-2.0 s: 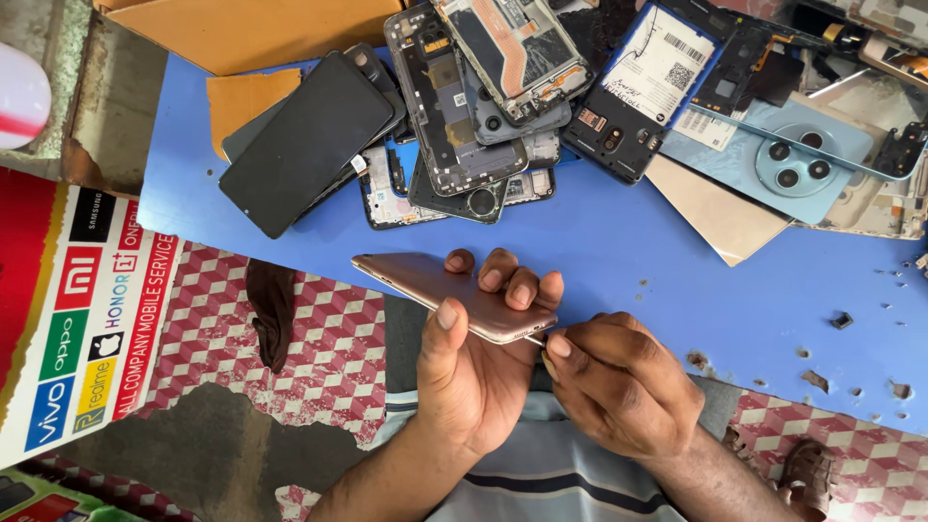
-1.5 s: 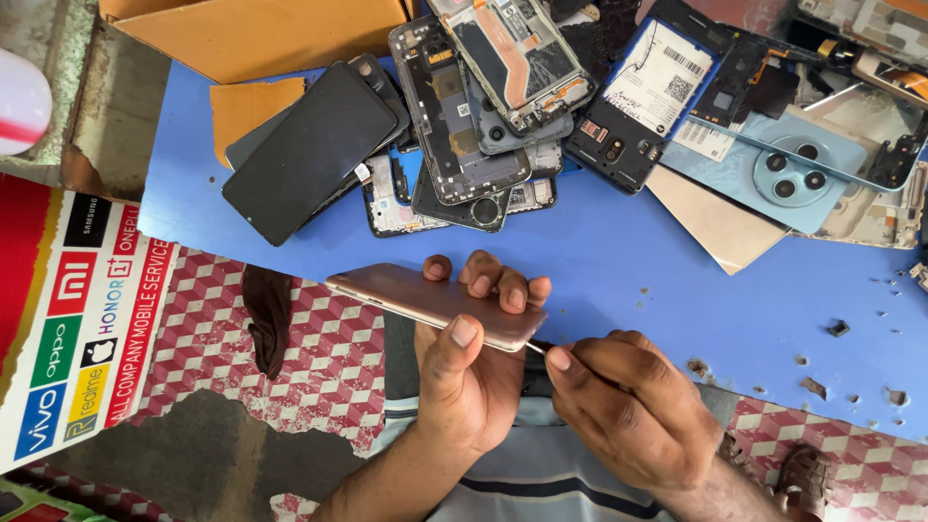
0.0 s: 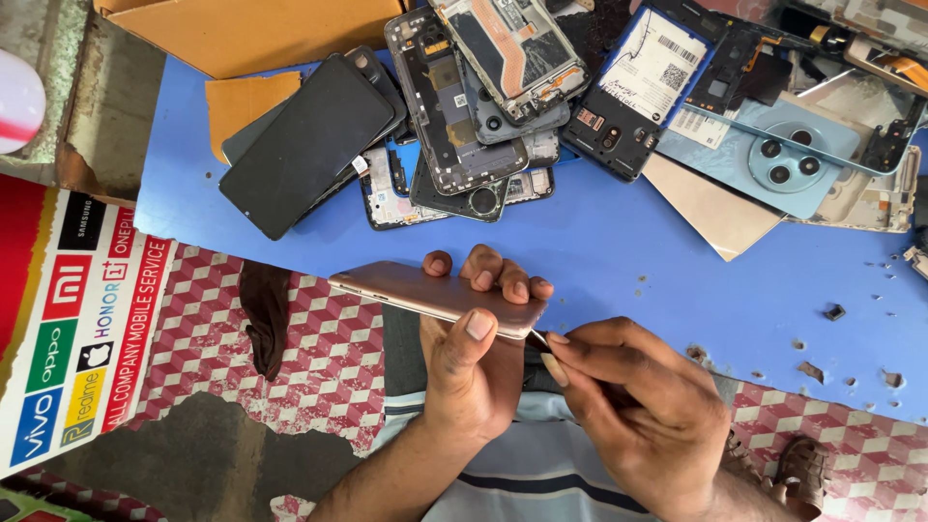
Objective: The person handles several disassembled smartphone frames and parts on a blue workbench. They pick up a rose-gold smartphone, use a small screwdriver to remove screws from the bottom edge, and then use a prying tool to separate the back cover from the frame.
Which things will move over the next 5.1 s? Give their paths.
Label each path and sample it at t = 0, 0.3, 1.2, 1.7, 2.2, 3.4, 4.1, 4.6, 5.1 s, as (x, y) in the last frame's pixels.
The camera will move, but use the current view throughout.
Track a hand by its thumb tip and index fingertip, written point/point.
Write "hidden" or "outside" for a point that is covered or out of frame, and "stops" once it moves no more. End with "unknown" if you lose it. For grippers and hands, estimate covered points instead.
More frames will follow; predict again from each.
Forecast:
rose-gold smartphone: (441, 299) (451, 310) (465, 315) (460, 310) (462, 298) (455, 299) (466, 297) (461, 289) (462, 287)
small orange-handled screwdriver: (548, 349) (549, 346) (553, 368) (554, 362) (566, 359) (551, 367) (560, 365) stops
left hand: (490, 320)/(448, 264) (491, 331)/(458, 274) (485, 341)/(480, 280) (491, 333)/(473, 274) (502, 325)/(476, 262) (491, 332)/(472, 264) (493, 333)/(486, 263) (495, 340)/(483, 249) (499, 340)/(481, 242)
right hand: (556, 366)/(564, 341) (556, 347)/(562, 347) (555, 357)/(570, 357) (552, 366)/(572, 355) (567, 369)/(586, 359) (548, 360)/(570, 367) (556, 359)/(589, 354) (553, 354)/(574, 334) (559, 364)/(573, 328)

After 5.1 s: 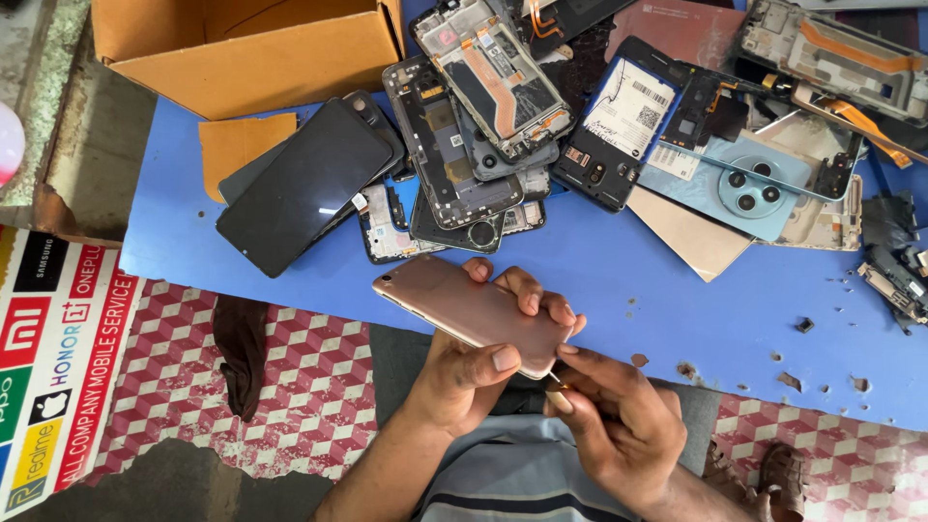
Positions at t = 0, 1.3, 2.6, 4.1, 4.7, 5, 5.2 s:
small orange-handled screwdriver: (564, 386) (564, 381) (577, 383) (580, 382) (574, 382) (592, 382) (586, 379)
left hand: (513, 361)/(488, 271) (515, 355)/(500, 282) (452, 296)/(430, 264) (466, 302)/(448, 267) (470, 304)/(452, 268) stops
right hand: (561, 384)/(573, 349) (556, 372)/(583, 369) (551, 382)/(579, 354) (563, 374)/(578, 342) (579, 386)/(567, 341) (574, 370)/(595, 344) (576, 371)/(588, 342)

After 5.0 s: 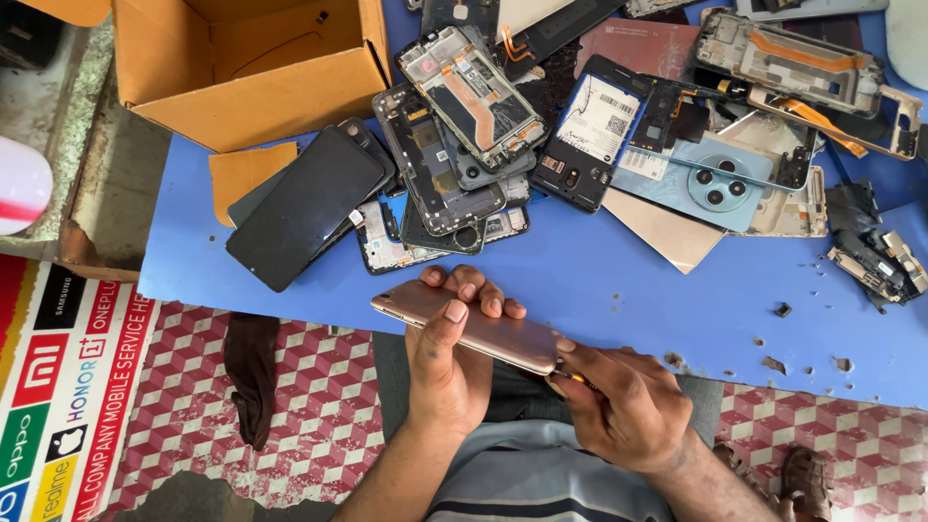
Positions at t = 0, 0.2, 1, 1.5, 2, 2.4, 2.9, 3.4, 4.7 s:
small orange-handled screwdriver: (576, 378) (571, 377) (576, 373) (569, 366) (579, 365) (575, 364) (579, 360) (583, 368) (587, 351)
left hand: (459, 310)/(442, 279) (459, 309)/(442, 279) (462, 307)/(440, 278) (464, 303)/(437, 277) (474, 306)/(444, 277) stops
right hand: (559, 369)/(574, 342) (563, 370)/(570, 341) (560, 362)/(570, 336) (573, 368)/(563, 330) (571, 354)/(584, 324) (580, 369)/(567, 331) (582, 353)/(586, 314) (593, 383)/(570, 333) (587, 369)/(591, 336)

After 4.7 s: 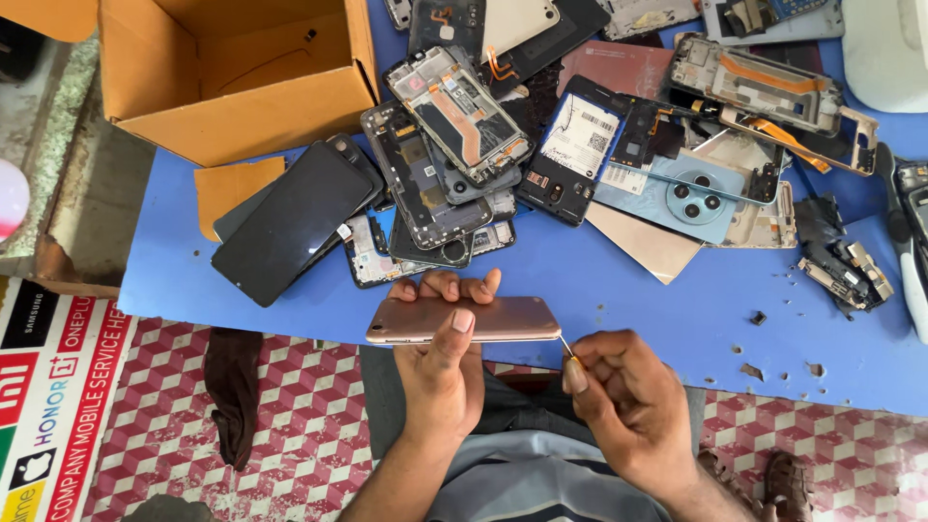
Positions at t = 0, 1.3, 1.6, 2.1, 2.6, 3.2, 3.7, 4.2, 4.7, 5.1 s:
left hand: (467, 317)/(421, 289) (451, 312)/(427, 284) (458, 315)/(430, 285) (460, 315)/(427, 287) (474, 321)/(428, 288) (479, 316)/(430, 289) (487, 323)/(429, 290) (497, 323)/(436, 291) stops
right hand: (573, 375)/(576, 342) (559, 362)/(580, 362) (574, 370)/(571, 365) (568, 355)/(587, 353) (581, 364)/(591, 365) (576, 363)/(595, 359) (588, 370)/(598, 383) (586, 363)/(602, 357) (587, 364)/(601, 369) (587, 365)/(603, 355)

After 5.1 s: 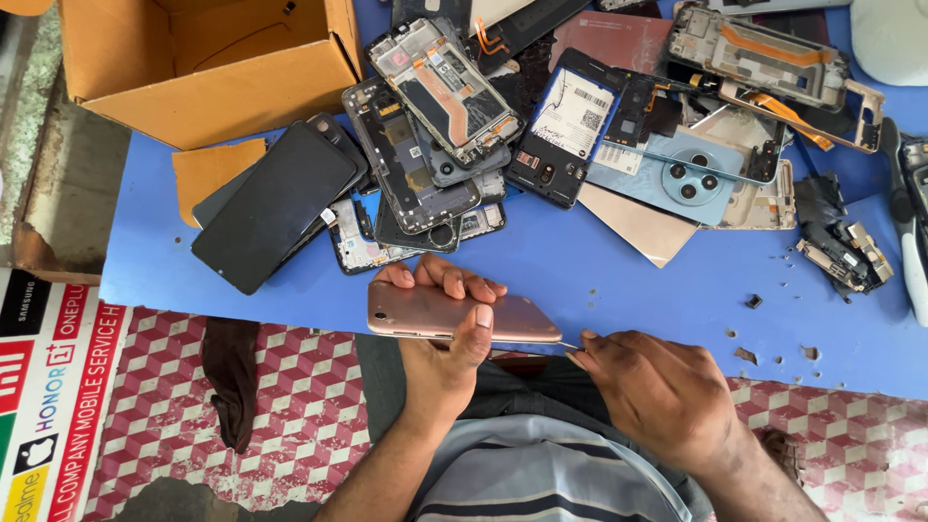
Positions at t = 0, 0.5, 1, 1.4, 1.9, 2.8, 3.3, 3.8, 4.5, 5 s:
rose-gold smartphone: (464, 312) (459, 312) (447, 309) (436, 324) (422, 318) (392, 315) (398, 334) (402, 335) (397, 335) (400, 344)
small orange-handled screwdriver: (577, 348) (563, 354) (564, 342) (545, 346) (533, 348) (505, 363) (547, 352) (548, 349) (555, 349) (477, 393)
left hand: (492, 311)/(426, 280) (477, 310)/(422, 277) (453, 307)/(405, 282) (461, 323)/(396, 296) (444, 322)/(382, 292) (372, 302)/(372, 292) (373, 317)/(376, 304) (404, 326)/(379, 310) (364, 319)/(376, 313) (340, 324)/(384, 301)
right hand: (580, 354)/(596, 345) (575, 367)/(574, 378) (572, 353)/(566, 331) (554, 350)/(553, 329) (543, 358)/(536, 325) (510, 369)/(500, 325) (487, 380)/(521, 319) (506, 333)/(512, 338) (546, 365)/(531, 312) (484, 409)/(483, 382)

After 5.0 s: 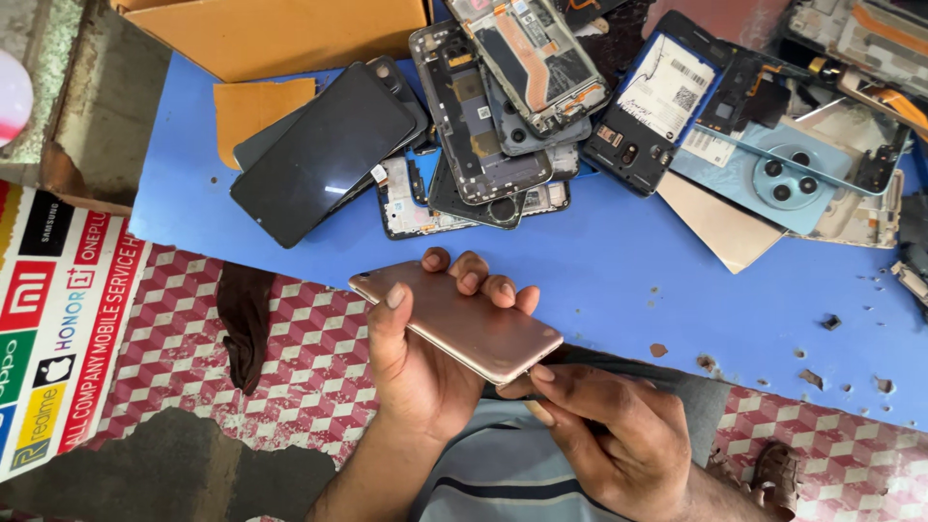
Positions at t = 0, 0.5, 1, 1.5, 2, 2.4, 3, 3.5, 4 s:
small orange-handled screwdriver: (535, 383) (539, 386) (538, 392) (539, 393) (550, 380) (552, 381) (517, 413) (521, 424) (507, 439)
left hand: (398, 291)/(439, 269) (402, 296)/(442, 271) (409, 309)/(446, 262) (415, 317)/(445, 257) (426, 313)/(450, 254) (429, 313)/(449, 250) (409, 309)/(456, 248) (407, 294)/(457, 233) (403, 286)/(467, 222)
right hand: (538, 400)/(547, 373) (550, 405)/(559, 387) (548, 404)/(564, 395) (550, 400)/(563, 400) (551, 390)/(569, 384) (557, 387)/(572, 383) (520, 420)/(528, 403) (503, 426)/(507, 400) (501, 444)/(501, 415)

